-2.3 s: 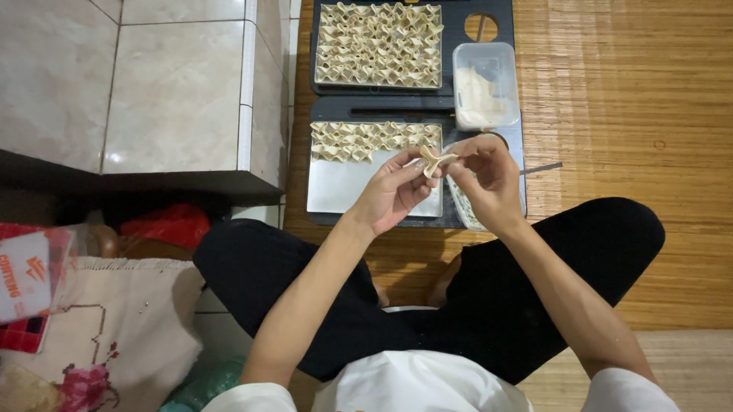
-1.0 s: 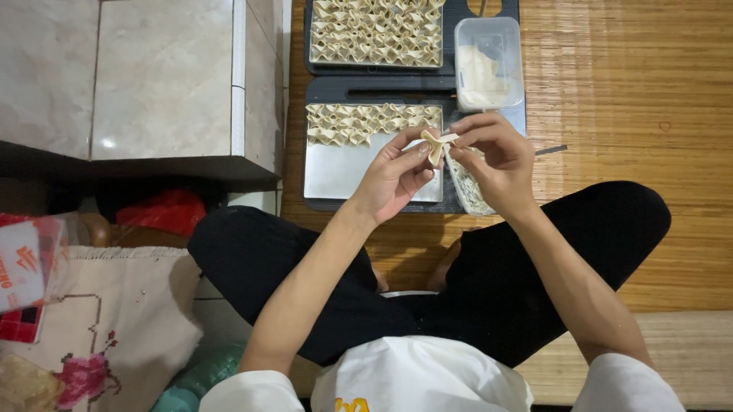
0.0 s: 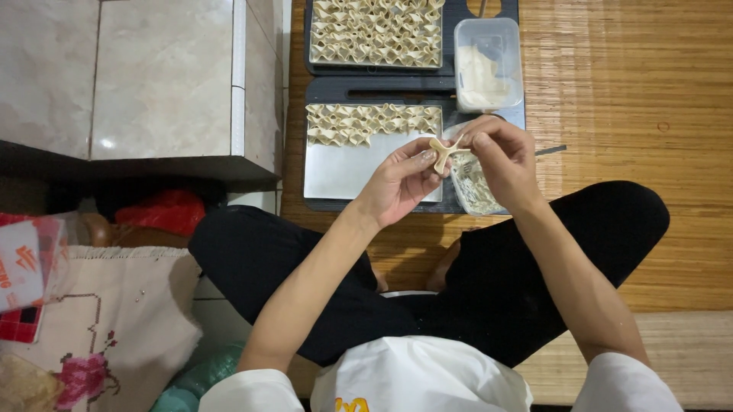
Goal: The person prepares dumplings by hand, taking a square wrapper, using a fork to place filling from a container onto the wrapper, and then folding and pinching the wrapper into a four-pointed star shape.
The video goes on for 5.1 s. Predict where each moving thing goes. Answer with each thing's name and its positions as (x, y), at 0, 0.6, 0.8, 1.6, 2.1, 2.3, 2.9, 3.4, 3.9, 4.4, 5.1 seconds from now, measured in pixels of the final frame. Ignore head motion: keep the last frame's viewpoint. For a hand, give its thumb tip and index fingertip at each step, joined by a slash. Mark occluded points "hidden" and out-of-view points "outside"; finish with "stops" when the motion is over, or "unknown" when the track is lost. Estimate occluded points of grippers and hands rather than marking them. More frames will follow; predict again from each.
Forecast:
star-shaped dumpling: (443, 153) (447, 153) (446, 151) (456, 154) (460, 163) (460, 166) (451, 152) (458, 156) (457, 146) (444, 140) (449, 147)
left hand: (434, 156)/(439, 144) (435, 158)/(442, 144) (433, 154)/(440, 140) (443, 158)/(446, 146) (456, 171)/(454, 156) (456, 170)/(455, 158) (444, 161)/(433, 146) (448, 168)/(414, 142) (440, 151)/(439, 123) (434, 149)/(421, 119) (445, 155)/(430, 128)
right hand: (470, 136)/(462, 146) (466, 140)/(469, 126) (464, 140)/(477, 125) (454, 161)/(473, 128) (459, 165)/(480, 139) (459, 167)/(477, 140) (451, 156)/(457, 146) (463, 152)/(461, 147) (456, 146)/(461, 140) (453, 145)/(448, 133) (449, 149)/(456, 140)

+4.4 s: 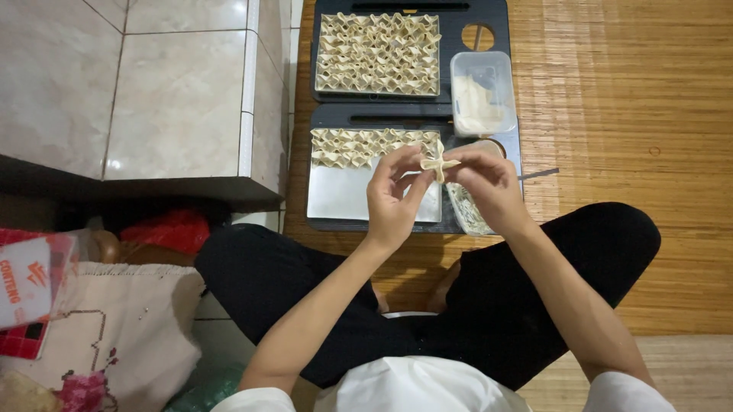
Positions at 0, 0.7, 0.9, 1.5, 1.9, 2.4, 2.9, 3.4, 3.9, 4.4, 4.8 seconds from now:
right hand: (449, 168)/(444, 157) (445, 172)/(452, 164) (440, 178)/(456, 163) (445, 173)/(452, 163) (444, 178)/(451, 169) (434, 183)/(455, 170) (443, 175)/(450, 166) (447, 172)/(453, 164) stops

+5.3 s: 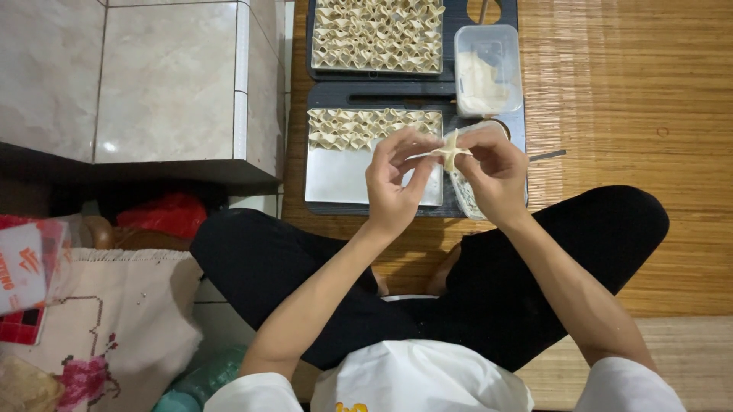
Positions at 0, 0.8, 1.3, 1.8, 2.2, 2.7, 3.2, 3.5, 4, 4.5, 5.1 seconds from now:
star-shaped dumpling: (450, 152) (446, 151) (422, 161) (392, 151) (391, 150) (390, 149) (381, 148) stops
clear plastic wrapper container: (488, 73) (488, 73) (488, 73) (488, 73) (488, 73) (488, 73) (488, 73) (488, 73) (488, 73) (491, 70) (489, 49)
clear plastic lid: (488, 70) (488, 70) (488, 70) (488, 70) (488, 70) (488, 70) (488, 70) (488, 70) (488, 70) (493, 66) (490, 45)
left hand: (437, 157)/(420, 130) (441, 156)/(428, 127) (344, 116)/(319, 89) (313, 117)/(296, 100) (321, 117)/(305, 102) (323, 119)/(308, 101) (357, 122)/(348, 100) (409, 179)/(406, 154) (418, 194)/(416, 170) (417, 191)/(416, 168) (412, 184)/(408, 160)
right hand: (452, 152)/(459, 144) (443, 156)/(451, 142) (425, 159)/(425, 151) (397, 154)/(394, 148) (395, 148)/(394, 146) (393, 150)/(393, 141) (503, 94)/(496, 90) (541, 90)/(543, 86) (463, 93)/(504, 65) (459, 103)/(517, 51) (458, 96)/(509, 41)

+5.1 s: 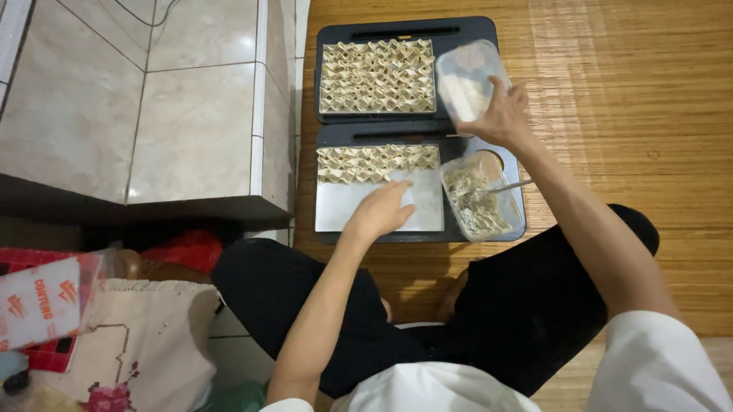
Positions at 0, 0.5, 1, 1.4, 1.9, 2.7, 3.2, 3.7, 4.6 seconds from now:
clear plastic wrapper container: (473, 87) (385, 196) (390, 205) (393, 206) (394, 203) (391, 204) (401, 202) stops
clear plastic lid: (473, 84) (384, 193) (388, 203) (391, 205) (393, 201) (391, 205) (422, 129) (432, 121) (448, 106)
left hand: (413, 207)/(408, 186) (329, 188)/(324, 159) (350, 208)/(347, 187) (389, 213)/(361, 178) (371, 166)/(362, 178) (361, 148)/(363, 187) (377, 189)/(371, 198) (395, 208)/(397, 194) (417, 209)/(418, 205)
right hand: (450, 128)/(491, 80) (422, 232)/(387, 179) (429, 239)/(389, 191) (429, 245)/(387, 190) (430, 236)/(386, 191) (431, 229)/(386, 194) (444, 182)/(425, 119) unknown

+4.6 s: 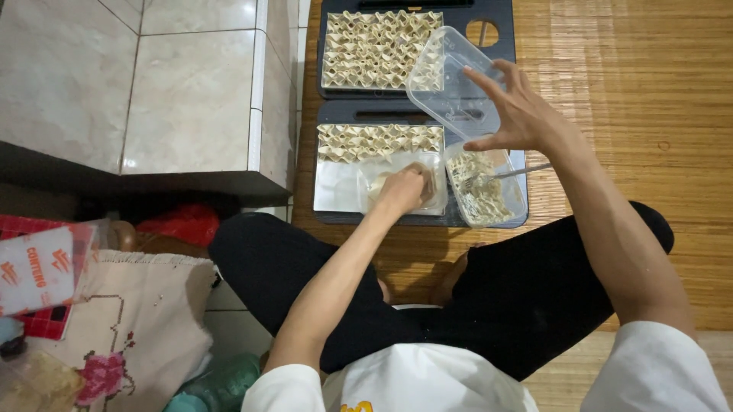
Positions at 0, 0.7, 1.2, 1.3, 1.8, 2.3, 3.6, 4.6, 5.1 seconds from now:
small stack of square wrappers: hidden hidden hidden hidden hidden hidden hidden (409, 175) (385, 120)
left hand: (419, 193)/(420, 189) (418, 193)/(421, 192) (415, 192)/(418, 194) (415, 192)/(418, 194) (412, 192)/(421, 188) (419, 195)/(418, 196) (410, 193)/(418, 190) (397, 169)/(402, 170) (368, 123)/(375, 105)

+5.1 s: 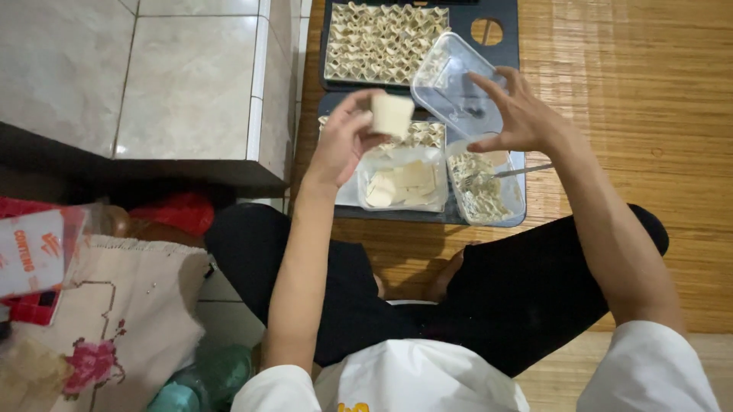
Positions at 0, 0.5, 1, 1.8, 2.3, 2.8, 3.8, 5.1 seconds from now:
clear plastic wrapper container: (402, 180) (402, 180) (402, 180) (402, 180) (402, 180) (402, 180) (395, 181) (476, 106)
clear plastic lid: (460, 87) (399, 178) (399, 178) (401, 178) (401, 178) (399, 177) (395, 178) (477, 103)
small stack of square wrappers: (392, 116) (362, 97) (369, 101) (376, 109) (377, 114) (385, 168) (379, 166) (466, 92)
left hand: (375, 118)/(382, 99) (352, 111)/(355, 81) (359, 112)/(362, 84) (363, 120)/(370, 88) (367, 121)/(372, 92) (381, 168)/(391, 154) (384, 157)/(359, 161) (376, 123)/(360, 119)
right hand: (468, 155)/(466, 77) (427, 211)/(396, 153) (428, 218)/(394, 164) (435, 216)/(395, 162) (436, 215)/(394, 162) (431, 221)/(397, 154) (430, 213)/(390, 152) (499, 146)/(487, 74)

